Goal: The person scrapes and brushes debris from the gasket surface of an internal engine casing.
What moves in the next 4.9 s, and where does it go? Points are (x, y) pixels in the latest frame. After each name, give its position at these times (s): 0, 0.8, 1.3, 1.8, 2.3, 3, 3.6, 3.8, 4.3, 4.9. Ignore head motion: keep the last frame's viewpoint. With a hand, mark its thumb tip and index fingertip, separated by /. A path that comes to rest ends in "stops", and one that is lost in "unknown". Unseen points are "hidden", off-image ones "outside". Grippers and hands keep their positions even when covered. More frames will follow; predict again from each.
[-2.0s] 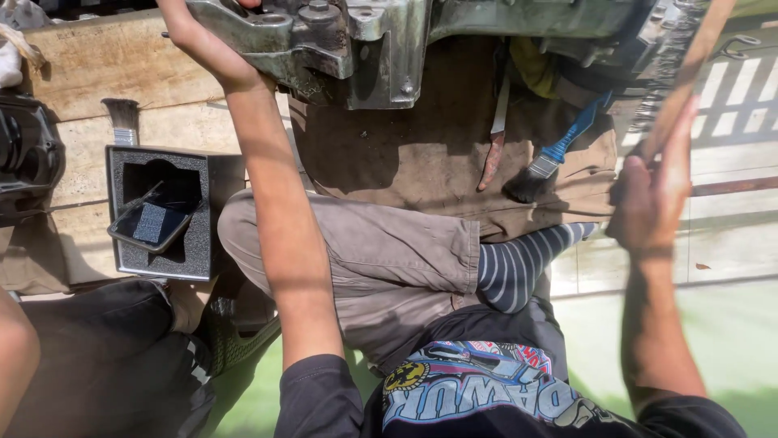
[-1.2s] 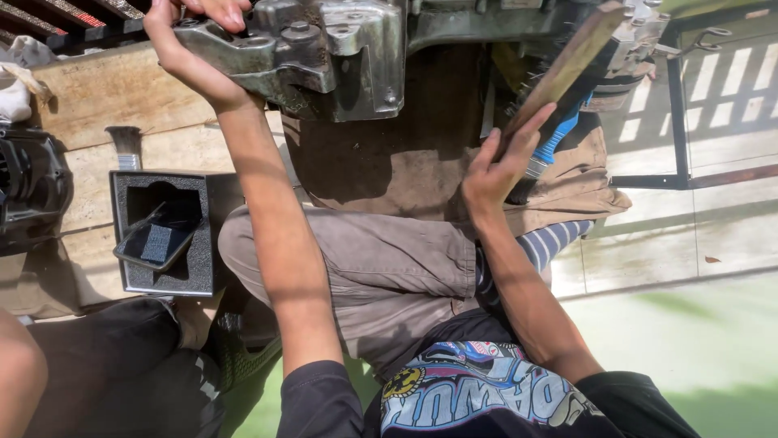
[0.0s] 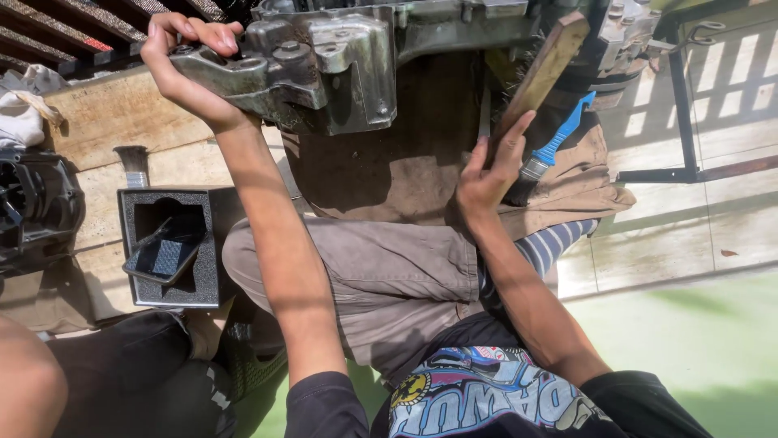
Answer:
wooden-handled wire brush: (535, 88) (545, 76) (483, 94) (469, 87) (468, 129) (415, 187) stops
knife with brown handle: (484, 124) (484, 124) (484, 124) (484, 124) (484, 124) (484, 124) (510, 139) (497, 146) (458, 76) (414, 49)
right hand: (485, 137)/(532, 113) (570, 112)/(574, 77) (494, 130)/(501, 91) (468, 128)/(489, 88) (474, 169)/(490, 131) (532, 168)/(532, 147) (495, 155)/(502, 147) (501, 155)/(504, 134) (477, 115)/(481, 64) (436, 120)/(439, 66)

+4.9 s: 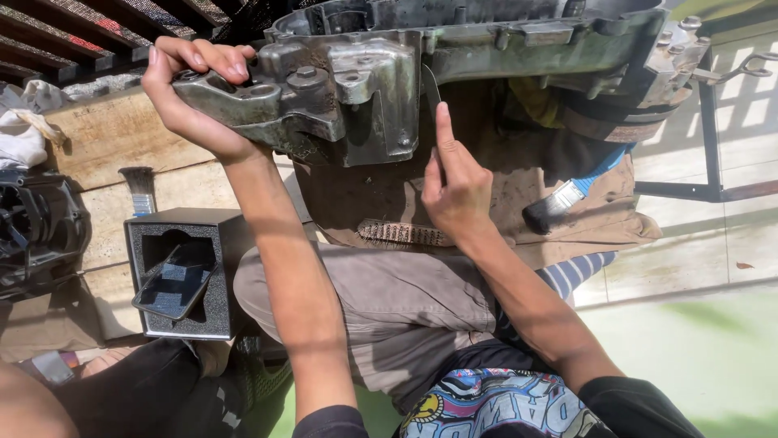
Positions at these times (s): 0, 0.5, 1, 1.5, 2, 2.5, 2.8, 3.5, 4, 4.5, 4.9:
knife with brown handle: (436, 122) (457, 129) (431, 129) (425, 129) (416, 137) (420, 130) (427, 130) (441, 133) stops
left hand: (149, 56)/(195, 67) (147, 64)/(190, 74) (138, 63)/(184, 71) (137, 65)/(184, 72) (132, 62)/(181, 72) (135, 65)/(183, 74) (132, 67)/(177, 73) (140, 64)/(185, 72) (140, 67)/(185, 75) stops
right hand: (446, 152)/(451, 102) (452, 150)/(459, 103) (436, 147)/(448, 102) (422, 149)/(434, 103) (414, 152)/(429, 105) (422, 150)/(433, 104) (427, 146)/(439, 104) (435, 151)/(437, 106) (434, 153)/(438, 108) (440, 156)/(439, 111) (441, 159)/(441, 110)

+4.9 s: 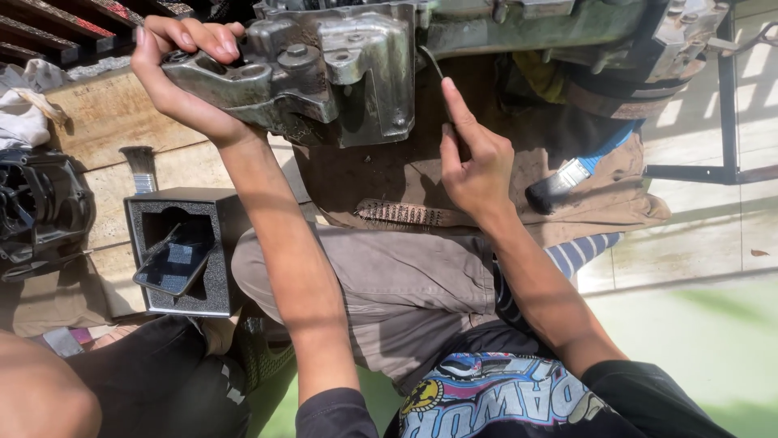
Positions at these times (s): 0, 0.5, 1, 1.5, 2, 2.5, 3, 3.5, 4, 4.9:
right hand: (444, 132)/(442, 77) (439, 120)/(446, 59) (443, 122)/(448, 65) (441, 121)/(442, 66) (445, 127)/(439, 64) (446, 125)/(446, 66) (459, 143)/(442, 87) (443, 145)/(438, 93) (444, 145)/(433, 100) (446, 151)/(429, 103)

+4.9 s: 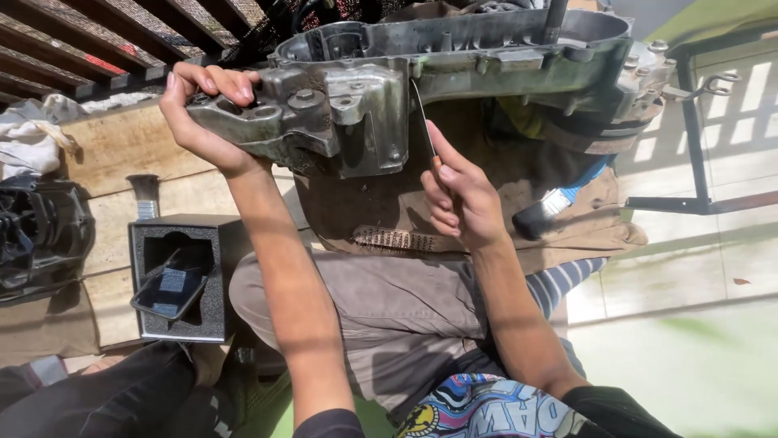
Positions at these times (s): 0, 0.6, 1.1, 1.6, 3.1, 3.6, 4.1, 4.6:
knife with brown handle: (430, 141) (430, 150) (425, 168) (425, 140) (421, 162) (422, 166) (419, 165) (423, 159)
right hand: (440, 175)/(425, 131) (445, 170)/(428, 129) (435, 183)/(423, 143) (445, 169)/(429, 133) (421, 171)/(428, 139) stops

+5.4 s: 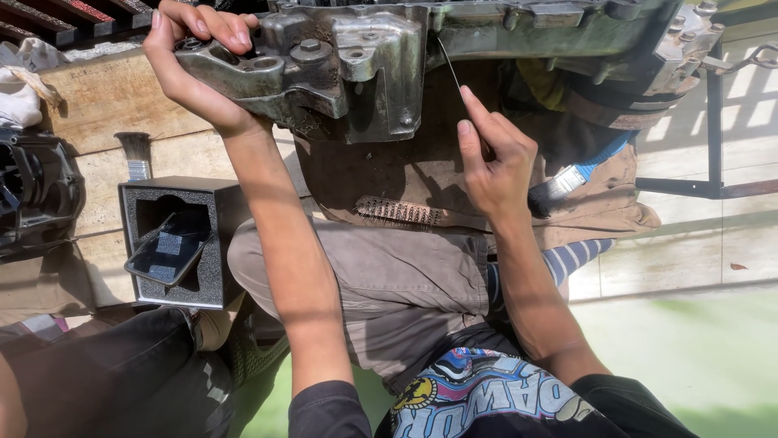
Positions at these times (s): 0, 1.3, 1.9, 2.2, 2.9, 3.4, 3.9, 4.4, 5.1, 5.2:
knife with brown handle: (463, 100) (489, 69) (490, 108) (499, 69) (479, 97) (474, 124) (474, 82) (479, 72) (467, 124) (495, 110)
left hand: (150, 20)/(195, 31) (157, 0)/(201, 17) (154, 4)/(199, 21) (160, 5)/(206, 21) (155, 4)/(201, 19) (160, 2)/(204, 18) (158, 6)/(202, 23) (157, 3)/(203, 21) (145, 8)/(193, 21) (144, 9)/(192, 27)
right hand: (466, 122)/(471, 85) (499, 88)/(488, 51) (507, 122)/(484, 96) (509, 91)/(494, 53) (494, 108)/(481, 62) (483, 134)/(464, 96) (483, 104)/(474, 53) (487, 100)/(473, 52) (471, 133)/(468, 88) (488, 128)/(493, 82)

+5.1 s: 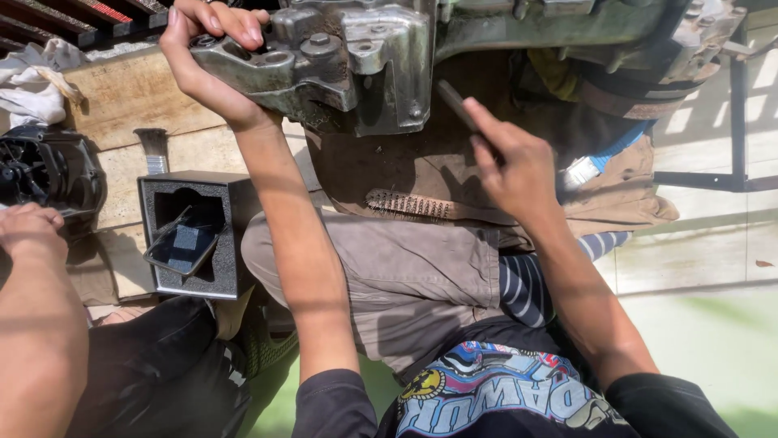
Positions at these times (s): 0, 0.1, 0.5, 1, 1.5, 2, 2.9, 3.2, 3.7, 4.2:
knife with brown handle: (473, 124) (501, 111) (475, 92) (486, 84) (478, 97) (470, 94) (460, 98) (436, 101) (463, 94) (506, 89)
right hand: (477, 134)/(474, 89) (494, 128)/(498, 83) (480, 111)/(495, 56) (481, 105)/(493, 45) (474, 119)/(481, 61) (467, 114)/(470, 60) (466, 124)/(471, 68) (460, 124)/(471, 69) (455, 121)/(467, 72) (489, 101)/(510, 63)

